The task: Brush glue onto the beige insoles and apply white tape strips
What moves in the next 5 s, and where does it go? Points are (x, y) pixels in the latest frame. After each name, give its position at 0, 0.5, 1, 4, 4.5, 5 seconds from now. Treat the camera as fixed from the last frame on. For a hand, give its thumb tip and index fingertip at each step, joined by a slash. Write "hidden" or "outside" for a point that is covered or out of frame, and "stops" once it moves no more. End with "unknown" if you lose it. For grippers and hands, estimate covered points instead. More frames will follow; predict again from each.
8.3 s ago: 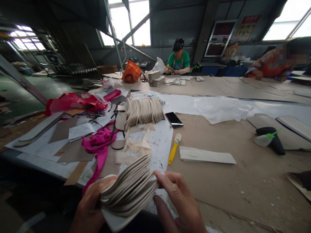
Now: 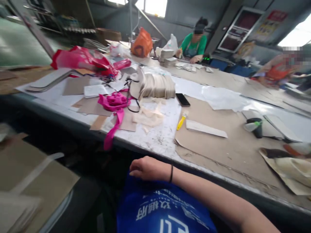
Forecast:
yellow glue brush: (182, 121) (182, 121) (182, 119) (250, 133) (241, 151) (260, 150)
stack of long pale insoles: (49, 79) (49, 79) (49, 79) (207, 132) (204, 139) (200, 148)
right hand: (132, 175)/(130, 172) (170, 137)/(168, 139) (178, 122)/(179, 123) (250, 113)/(238, 114) (251, 131)/(233, 135) (254, 137)/(252, 147)

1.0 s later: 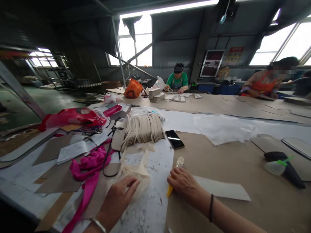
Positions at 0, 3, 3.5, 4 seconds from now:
yellow glue brush: (175, 176) outside outside outside
stack of long pale insoles: (27, 146) (217, 205) (218, 223) outside
left hand: (138, 180)/(138, 184) outside/(171, 206) unknown
right hand: (170, 181)/(172, 184) (270, 232)/(247, 202) outside (300, 228)/outside

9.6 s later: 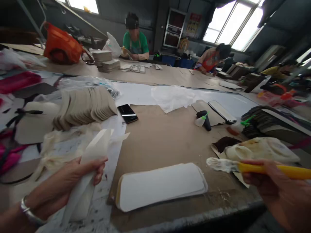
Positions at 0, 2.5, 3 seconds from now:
yellow glue brush: (255, 168) (230, 209) (121, 211)
bundle of white tape strips: (88, 175) (82, 222) outside
left hand: (113, 161)/(104, 171) (96, 200)/(93, 225) outside
right hand: (258, 166)/(241, 166) (198, 194)/(189, 201) (94, 202)/(112, 206)

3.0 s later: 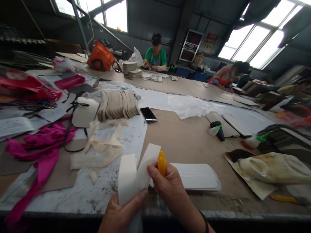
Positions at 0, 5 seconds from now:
yellow glue brush: (161, 175) (223, 187)
bundle of white tape strips: (128, 191) (129, 173)
single long pale insole: (190, 175) (171, 173)
left hand: (151, 188)/(144, 203) (143, 167)/(138, 179)
right hand: (147, 163)/(151, 173) (207, 165)/(208, 177)

